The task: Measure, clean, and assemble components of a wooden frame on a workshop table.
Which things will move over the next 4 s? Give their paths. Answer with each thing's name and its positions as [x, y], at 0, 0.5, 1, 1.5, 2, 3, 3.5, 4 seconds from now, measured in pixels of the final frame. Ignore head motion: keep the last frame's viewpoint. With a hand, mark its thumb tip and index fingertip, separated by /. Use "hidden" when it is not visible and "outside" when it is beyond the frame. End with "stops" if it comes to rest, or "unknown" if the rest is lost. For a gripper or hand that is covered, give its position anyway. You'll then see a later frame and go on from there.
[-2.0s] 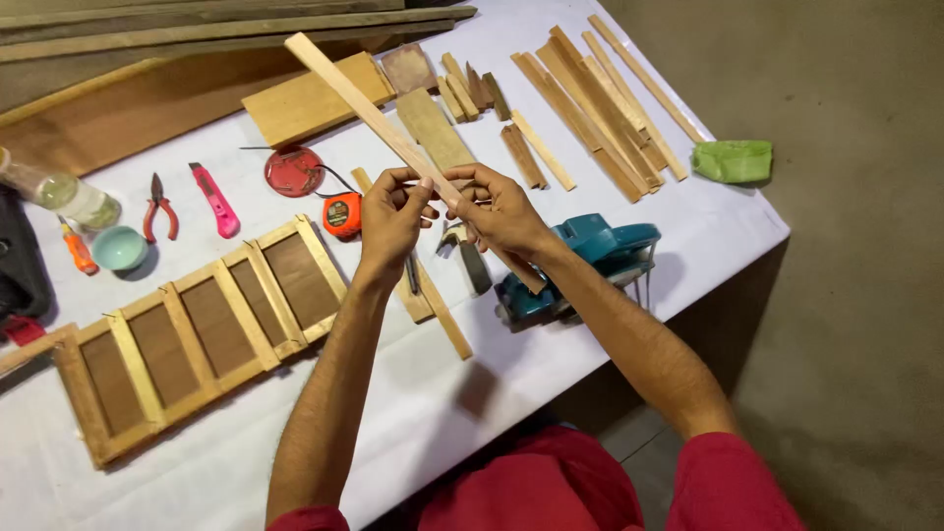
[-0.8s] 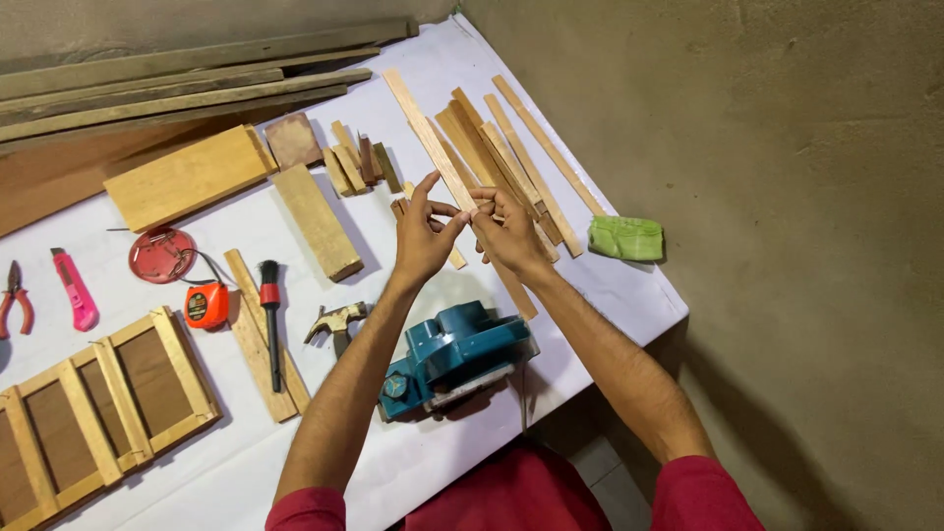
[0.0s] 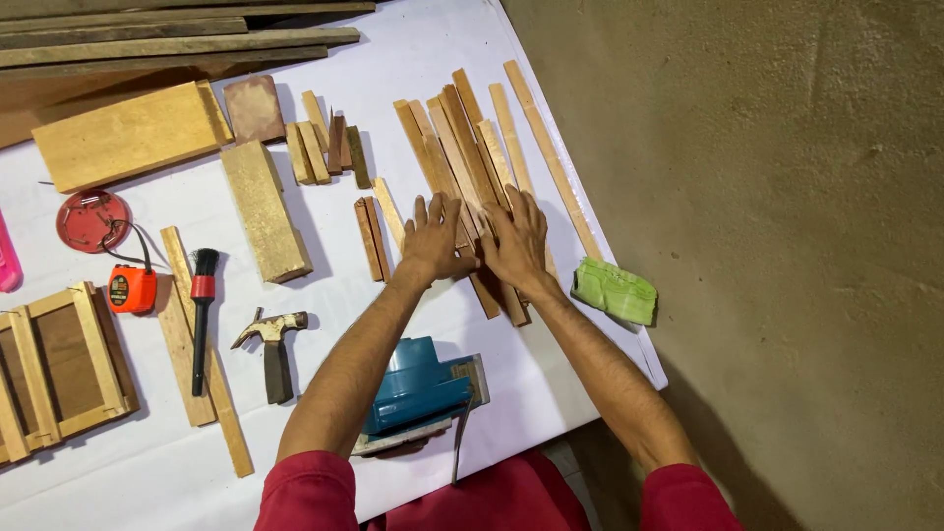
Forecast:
left hand: [474, 269]/[454, 198] [488, 257]/[464, 185] [472, 253]/[441, 193] [337, 351]/[283, 299] [144, 417]/[85, 394] [121, 402]/[99, 388] [184, 402]/[171, 390] [150, 394]/[131, 367]
right hand: [487, 235]/[489, 204] [501, 211]/[494, 190] [488, 225]/[500, 195] [366, 307]/[375, 268] [162, 377]/[172, 334] [149, 377]/[167, 343] [170, 353]/[191, 330] [157, 357]/[181, 357]

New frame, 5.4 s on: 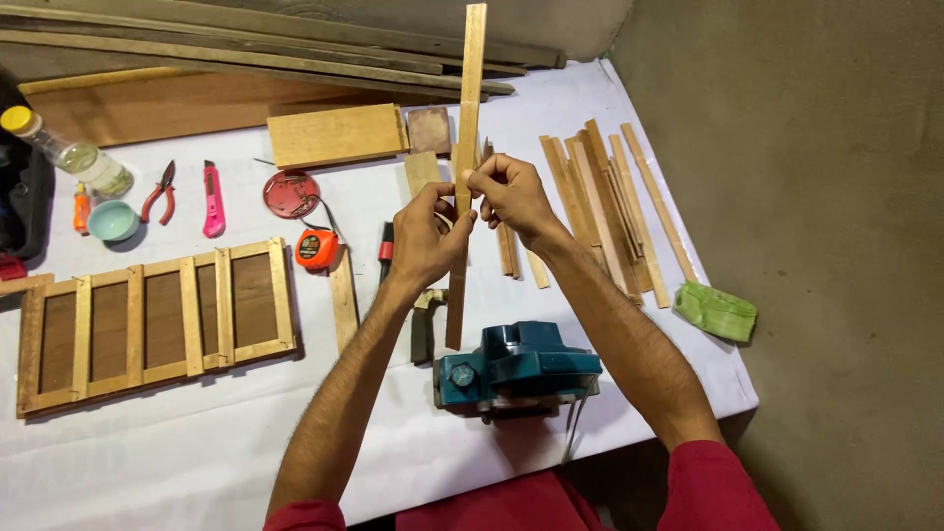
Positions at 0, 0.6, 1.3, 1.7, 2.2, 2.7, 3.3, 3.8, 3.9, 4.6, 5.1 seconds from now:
long golden-brown wooden strip: [465, 176] [545, 188] [603, 173] [617, 200] [628, 216] [604, 220] stops
left hand: [471, 213]/[458, 193] [540, 198]/[557, 203] [602, 200]/[595, 201] [611, 227]/[603, 175] [594, 231]/[592, 185] [510, 242]/[494, 200] [327, 296]/[299, 268] [269, 290]/[242, 262] [250, 297]/[218, 269] [38, 423]/outside outside
right hand: [468, 173]/[477, 186] [546, 170]/[545, 180] [611, 192]/[602, 194] [622, 206]/[621, 194] [609, 204]/[617, 197] [535, 249]/[528, 235] [352, 285]/[353, 266] [308, 279]/[308, 247] [299, 288]/[294, 256] [93, 399]/[94, 365] outside

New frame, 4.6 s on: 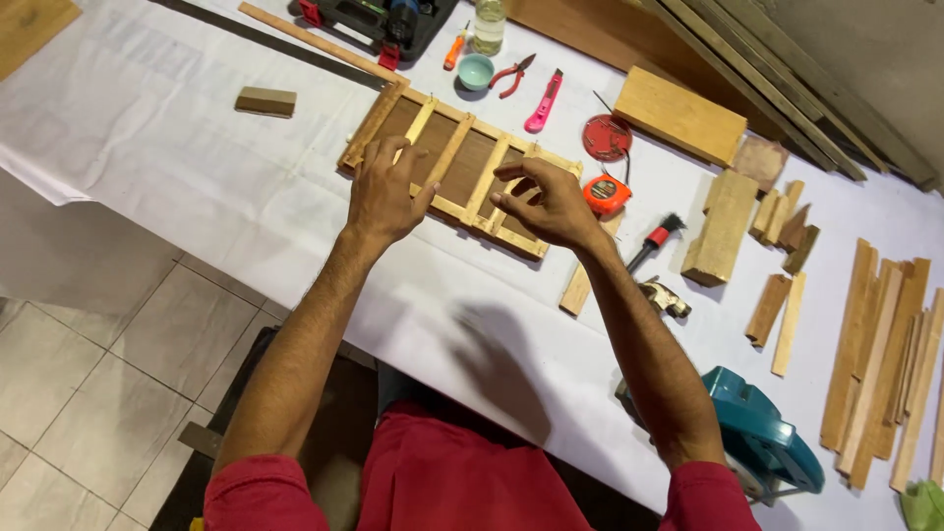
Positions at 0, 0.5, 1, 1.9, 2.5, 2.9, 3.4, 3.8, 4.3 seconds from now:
grey-brown sanding block: [265, 102] [265, 102] [287, 80] [291, 85] [324, 55] [406, 74] [486, 126] [457, 145] [460, 151]
left hand: [436, 187]/[422, 153] [281, 92]/[266, 67] [271, 88]/[270, 67] [286, 86]/[264, 72] [287, 33]/[296, 38] [355, 37]/[369, 41] [469, 128]/[483, 130] [447, 150]/[461, 140] [441, 164]/[452, 158]
right hand: [495, 198]/[500, 176] [313, 88]/[324, 75] [297, 86]/[303, 61] [308, 76]/[317, 74] [351, 50]/[363, 46] [437, 82]/[448, 72] [520, 132]/[530, 117] [478, 157]/[473, 139] [466, 176]/[457, 151]

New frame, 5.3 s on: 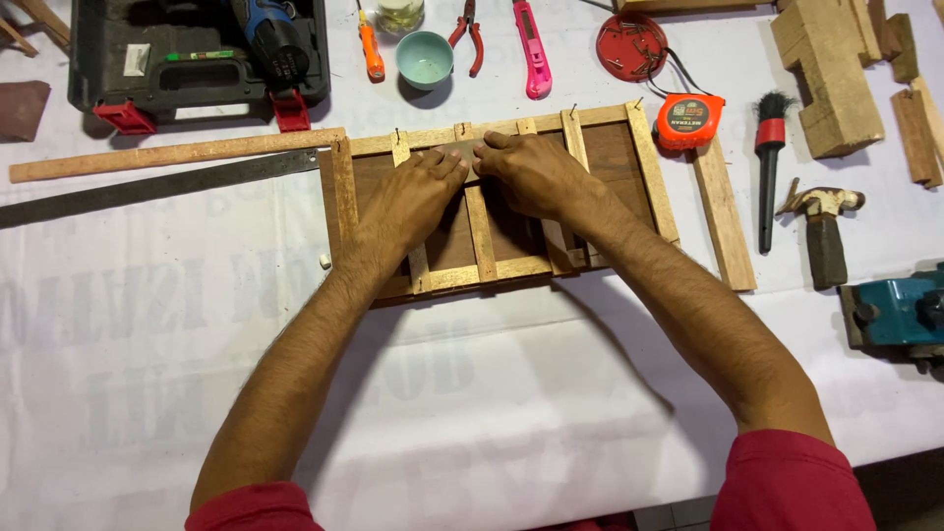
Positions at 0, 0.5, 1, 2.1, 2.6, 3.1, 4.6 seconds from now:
grey-brown sanding block: [468, 159] [472, 236] [468, 199] [468, 226] [464, 235] [453, 151] [463, 185]
left hand: [442, 186]/[462, 162] [446, 253]/[468, 228] [432, 234]/[465, 198] [441, 271]/[456, 229] [451, 269]/[458, 238] [434, 179]/[444, 158] [434, 208]/[453, 192]
right hand: [493, 177]/[481, 164] [493, 263]/[478, 231] [507, 222]/[473, 196] [503, 251]/[472, 223] [498, 268]/[474, 236] [506, 194]/[459, 154] [509, 216]/[470, 184]

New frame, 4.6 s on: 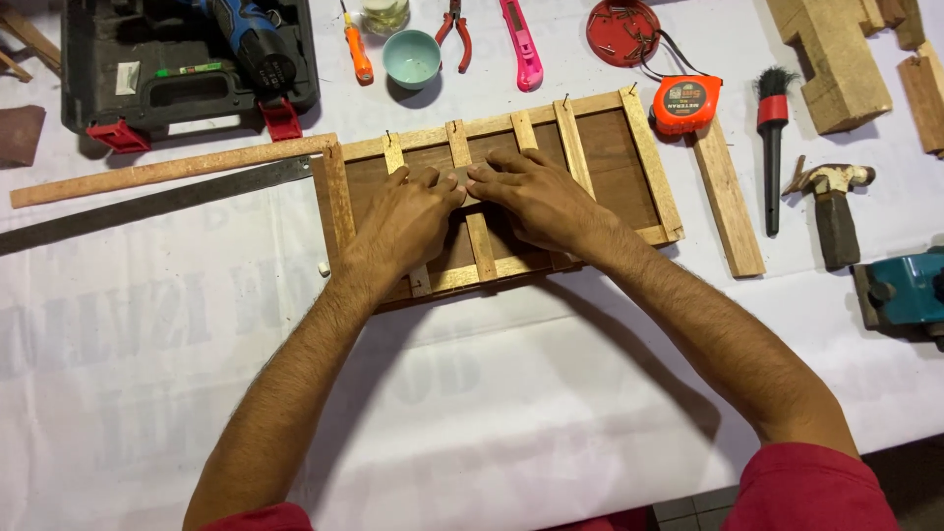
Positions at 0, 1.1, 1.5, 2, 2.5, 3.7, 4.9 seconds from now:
grey-brown sanding block: [463, 187] [314, 265] [229, 312] [230, 292] [256, 317] stops
orange-tan wooden strip with marks: [174, 170] [174, 170] [174, 170] [174, 170] [174, 170] [177, 169] outside
left hand: [435, 213]/[454, 196] [310, 233]/[295, 231] [224, 295]/[210, 293] [220, 267]/[192, 249] [206, 259]/[173, 237] [99, 214]/[90, 180] outside
right hand: [512, 217]/[471, 187] [359, 231]/[356, 212] [266, 282]/[266, 261] [283, 253]/[275, 243] [266, 221]/[265, 205] [234, 173]/[244, 144] outside

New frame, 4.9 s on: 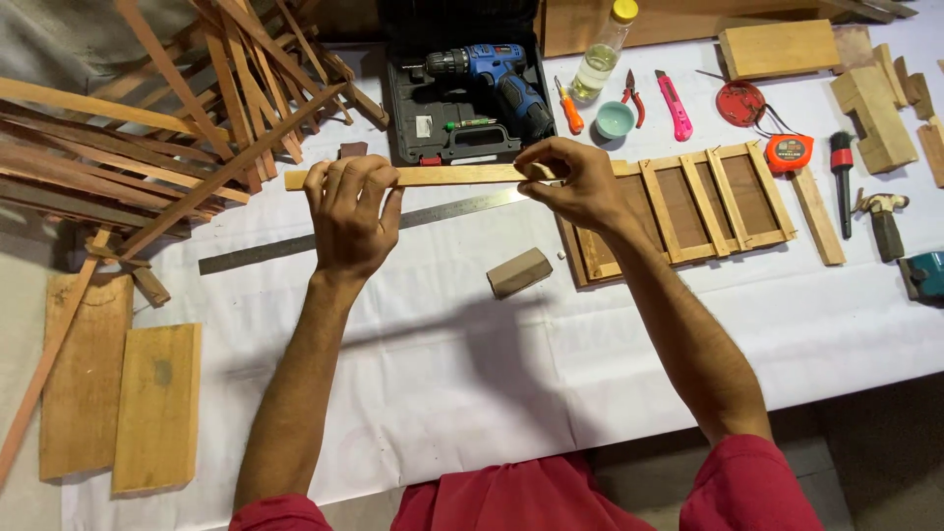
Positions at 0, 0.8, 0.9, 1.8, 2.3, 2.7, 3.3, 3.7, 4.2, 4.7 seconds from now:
orange-tan wooden strip with marks: [447, 174] [418, 192] [426, 195] [405, 263] [398, 279] stops
left hand: [401, 185]/[394, 174] [456, 233]/[454, 199] [473, 247]/[473, 202] [351, 284]/[345, 270] [380, 264]/[374, 252] [506, 231]/[506, 222] [688, 180]/[690, 165] [755, 157]/[762, 140] [782, 170]/[792, 121] [766, 167]/[779, 133]
right hand: [521, 188]/[520, 166] [483, 228]/[485, 207] [485, 228]/[487, 207] [436, 260]/[428, 248] [466, 243]/[468, 227] [597, 216]/[603, 201] [754, 194]/[751, 184] [814, 171]/[814, 160] [789, 155]/[799, 144] [784, 160]/[790, 162]

